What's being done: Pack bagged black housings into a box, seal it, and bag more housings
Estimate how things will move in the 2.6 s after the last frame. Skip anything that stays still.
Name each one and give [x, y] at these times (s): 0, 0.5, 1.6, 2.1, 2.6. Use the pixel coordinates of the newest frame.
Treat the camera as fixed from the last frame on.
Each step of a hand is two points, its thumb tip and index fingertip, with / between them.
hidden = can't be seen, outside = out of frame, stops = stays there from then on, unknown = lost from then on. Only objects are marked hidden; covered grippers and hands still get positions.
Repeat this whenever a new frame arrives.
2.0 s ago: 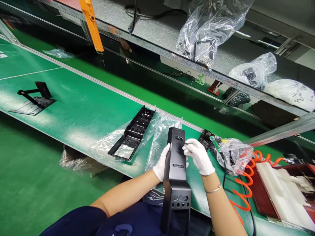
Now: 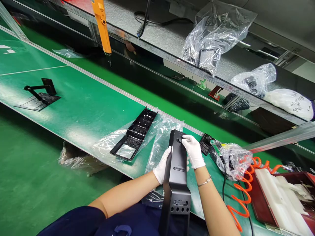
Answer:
long black plastic housing: [178, 182] [178, 183] [178, 184] [183, 188] [184, 190]
left hand: [171, 147]/[185, 153] [171, 147]/[185, 151] [170, 147]/[188, 157] [173, 152]/[187, 158] [175, 155]/[189, 160]
right hand: [182, 139]/[183, 137] [180, 139]/[181, 140] [184, 135]/[181, 136] [190, 137]/[189, 135] [193, 138]/[189, 138]

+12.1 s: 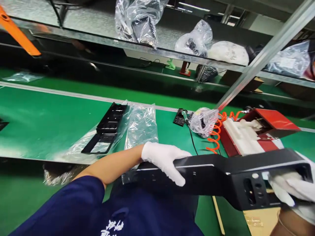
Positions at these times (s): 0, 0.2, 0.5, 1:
long black plastic housing: [217, 176] [187, 137] [133, 105] [129, 109]
left hand: [182, 181]/[188, 171] [173, 151]/[167, 146] [134, 117]/[131, 110] [128, 119]/[127, 115]

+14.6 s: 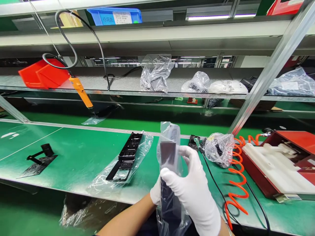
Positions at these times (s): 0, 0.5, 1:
long black plastic housing: [170, 184] [158, 186] [160, 188]
clear plastic bag: [170, 178] [159, 179] [162, 183]
right hand: [162, 167]/[177, 149] [165, 166]/[169, 156] [186, 166]/[186, 152]

